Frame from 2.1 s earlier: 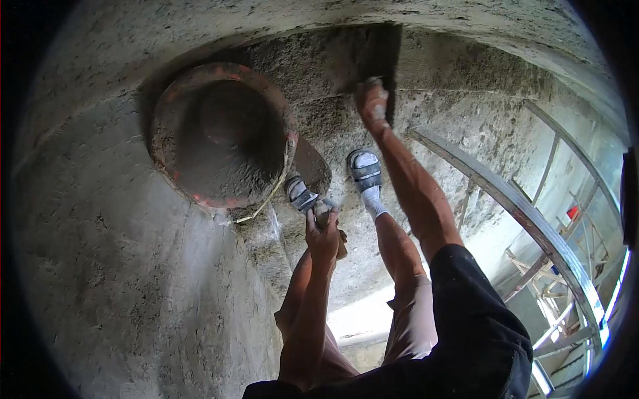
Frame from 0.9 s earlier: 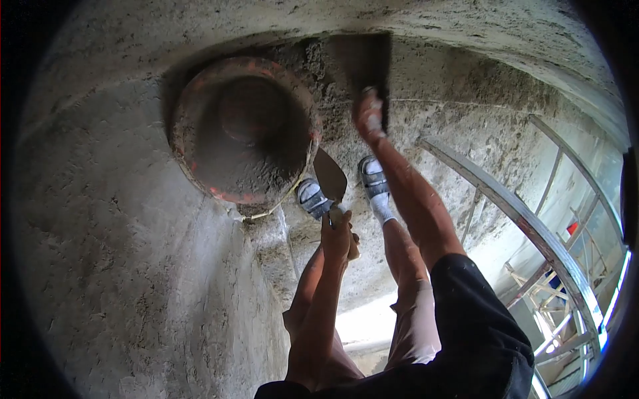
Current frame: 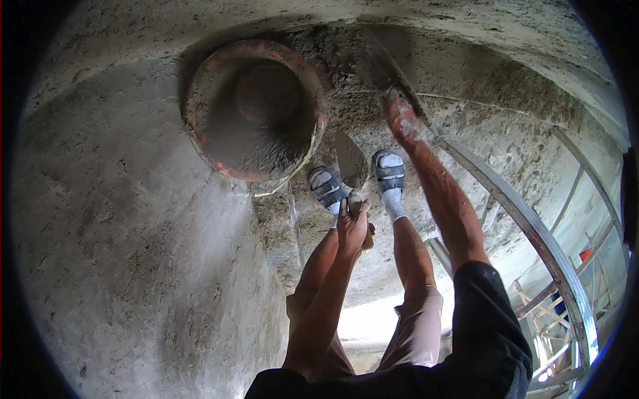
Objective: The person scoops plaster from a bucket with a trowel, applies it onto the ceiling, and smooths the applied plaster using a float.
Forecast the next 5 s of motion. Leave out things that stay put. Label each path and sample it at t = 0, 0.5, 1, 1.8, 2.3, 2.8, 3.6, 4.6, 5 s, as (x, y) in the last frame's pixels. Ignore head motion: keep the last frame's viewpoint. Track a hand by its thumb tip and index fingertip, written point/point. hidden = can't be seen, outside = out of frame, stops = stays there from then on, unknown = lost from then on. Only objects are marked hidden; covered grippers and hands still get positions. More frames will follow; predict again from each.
pointed trowel: (351, 170) (358, 171) (362, 168) (367, 166) (370, 165) (375, 159) (436, 158) (428, 80) (436, 65)
rectangular plastering float: (401, 80) (401, 52) (411, 48) (424, 55) (480, 80) (490, 76) stops
left hand: (369, 202)/(361, 201) (374, 204)/(365, 201) (380, 202)/(371, 200) (382, 202)/(373, 200) (383, 199)/(377, 199) (381, 209)/(367, 207) (348, 245)/(341, 237) (349, 244)/(345, 236) (377, 252)/(373, 246)
right hand: (403, 101)/(398, 92) (428, 64)/(407, 61) (438, 53)/(421, 51) (441, 66)/(428, 60) (494, 106)/(496, 89) (399, 200)/(399, 186) (416, 187)/(418, 193) (403, 113)/(413, 108) (409, 100)/(417, 88)

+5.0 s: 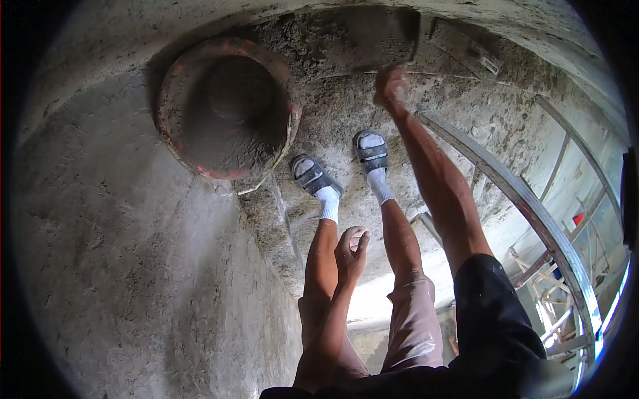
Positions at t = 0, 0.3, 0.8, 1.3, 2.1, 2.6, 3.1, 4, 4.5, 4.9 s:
red mortar bucket: (229, 109) (229, 109) (229, 109) (237, 140) (265, 196) (276, 188) (276, 179) stops
pointed trowel: (409, 42) (329, 53) (412, 72) (385, 76) (304, 57) (330, 41) (347, 91) (332, 65) (353, 83) (347, 57)
left hand: (366, 235)/(362, 229) (367, 221)/(363, 217) (268, 195)/(268, 190) (248, 196)/(242, 190) (287, 236)/(285, 231) (293, 224)/(292, 221) (295, 219)/(295, 218) (294, 213)/(295, 216) stops
right hand: (385, 78)/(392, 66) (334, 97)/(332, 84) (396, 102)/(402, 103) (376, 114)/(379, 119) (311, 96)/(313, 83) (362, 80)/(359, 58) (393, 81)/(379, 85) (369, 71)/(380, 72) (391, 91)/(381, 85) (384, 66)/(387, 62)

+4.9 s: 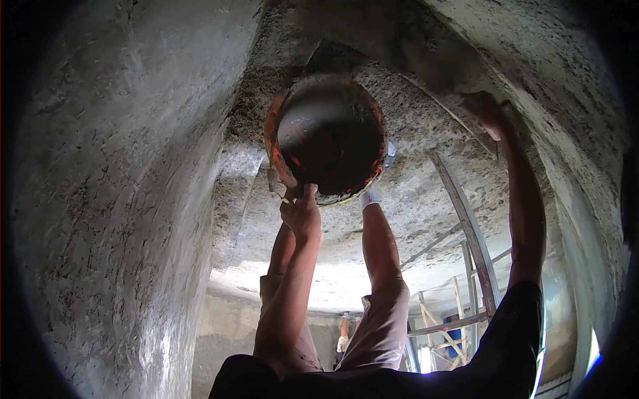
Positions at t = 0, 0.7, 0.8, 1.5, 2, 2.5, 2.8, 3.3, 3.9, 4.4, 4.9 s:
pointed trowel: (437, 78) (411, 67) (406, 53) (411, 18) (348, 128) (364, 105) (352, 39) (338, 2) (323, 0) outside (379, 70)
right hand: (462, 110)/(463, 107) (440, 93)/(445, 100) (438, 71)/(443, 81) (444, 63)/(435, 47) (398, 173)/(397, 152) (412, 161)/(416, 138) (397, 85)/(401, 66) (369, 14)/(373, 13) (350, 12)/(353, 6) (388, 22)/(381, 7) (417, 125)/(418, 104)

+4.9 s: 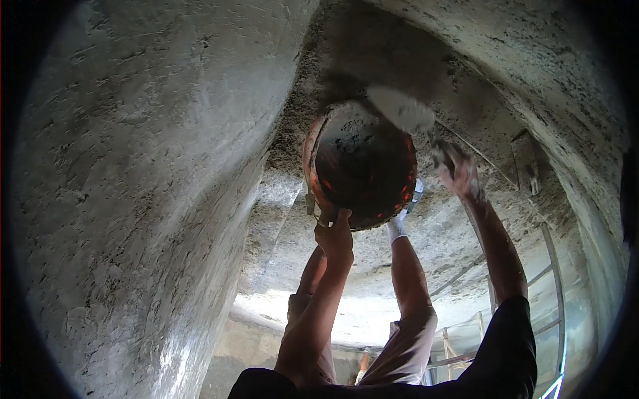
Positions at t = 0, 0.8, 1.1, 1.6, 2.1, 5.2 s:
red mortar bucket: (360, 165) (354, 164) (355, 162) (365, 167) (367, 167) outside
pointed trowel: (405, 112) (409, 57) (395, 49) (402, 83) (443, 112) (362, 395)
left hand: (347, 211)/(340, 210) (344, 213)/(337, 212) (341, 211)/(338, 212) (348, 211)/(344, 210) (349, 211)/(347, 209) outside
right hand: (440, 162)/(441, 142) (436, 78)/(433, 69) (420, 57)/(433, 52) (438, 128)/(437, 110) (474, 142)/(477, 129) (375, 393)/(378, 388)

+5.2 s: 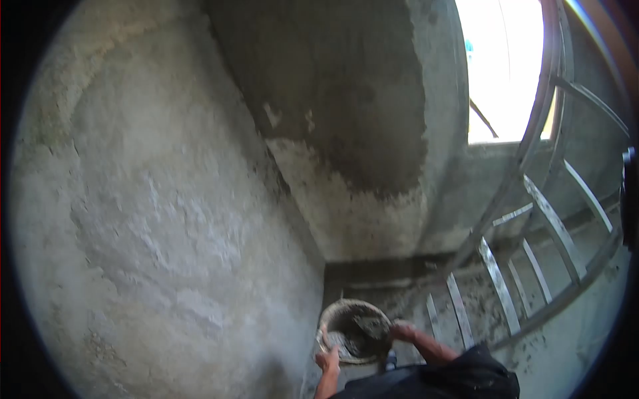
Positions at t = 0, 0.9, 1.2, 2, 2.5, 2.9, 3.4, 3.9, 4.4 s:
red mortar bucket: (354, 330) (322, 379) (340, 332) (313, 272) (309, 250) (325, 228) (335, 233) (333, 232) (330, 238)
pointed trowel: (372, 327) (354, 381) (364, 349) (324, 287) (321, 269) (348, 246) (353, 235) (346, 263) (336, 254)
left hand: (338, 349)/(330, 353) (304, 378)/(296, 377) (320, 336)/(309, 327) (301, 264)/(294, 257) (294, 240)/(289, 234) (319, 225)/(313, 221) (323, 227)/(316, 223) (334, 231)/(327, 227) (312, 233)/(306, 230)
right hand: (388, 335)/(390, 334) (372, 390)/(376, 385) (386, 366)/(389, 356) (338, 302)/(338, 298) (339, 278)/(340, 277) (351, 267)/(356, 259) (372, 254)/(368, 245) (349, 277)/(355, 274) (351, 278)/(350, 266)

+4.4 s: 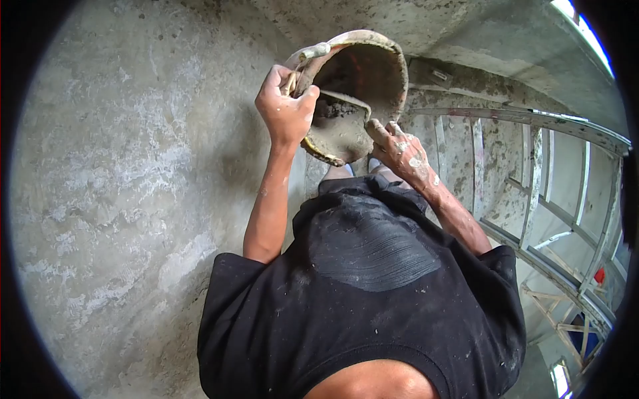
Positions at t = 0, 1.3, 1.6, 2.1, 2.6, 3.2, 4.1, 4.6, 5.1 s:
red mortar bucket: (349, 95) (376, 100) (375, 104) (350, 79) (318, 95) (296, 137) (340, 135) (358, 106) (344, 109)
pointed trowel: (349, 103) (376, 111) (367, 136) (345, 113) (386, 61) (321, 92) (393, 103) (356, 107) (362, 125)
left hand: (308, 85)/(295, 83) (350, 73)/(337, 67) (355, 77)/(343, 71) (301, 69)/(290, 69) (288, 97)/(278, 98) (278, 143)/(271, 146) (311, 153)/(301, 153) (321, 116)/(313, 123) (310, 128)/(299, 133)
right hand: (380, 148)/(377, 128) (388, 143)/(393, 138) (395, 171)/(394, 164) (401, 153)/(382, 146) (403, 118)/(394, 117) (372, 114)/(367, 90) (430, 104)/(423, 95) (393, 124)/(386, 118) (406, 133)/(392, 128)

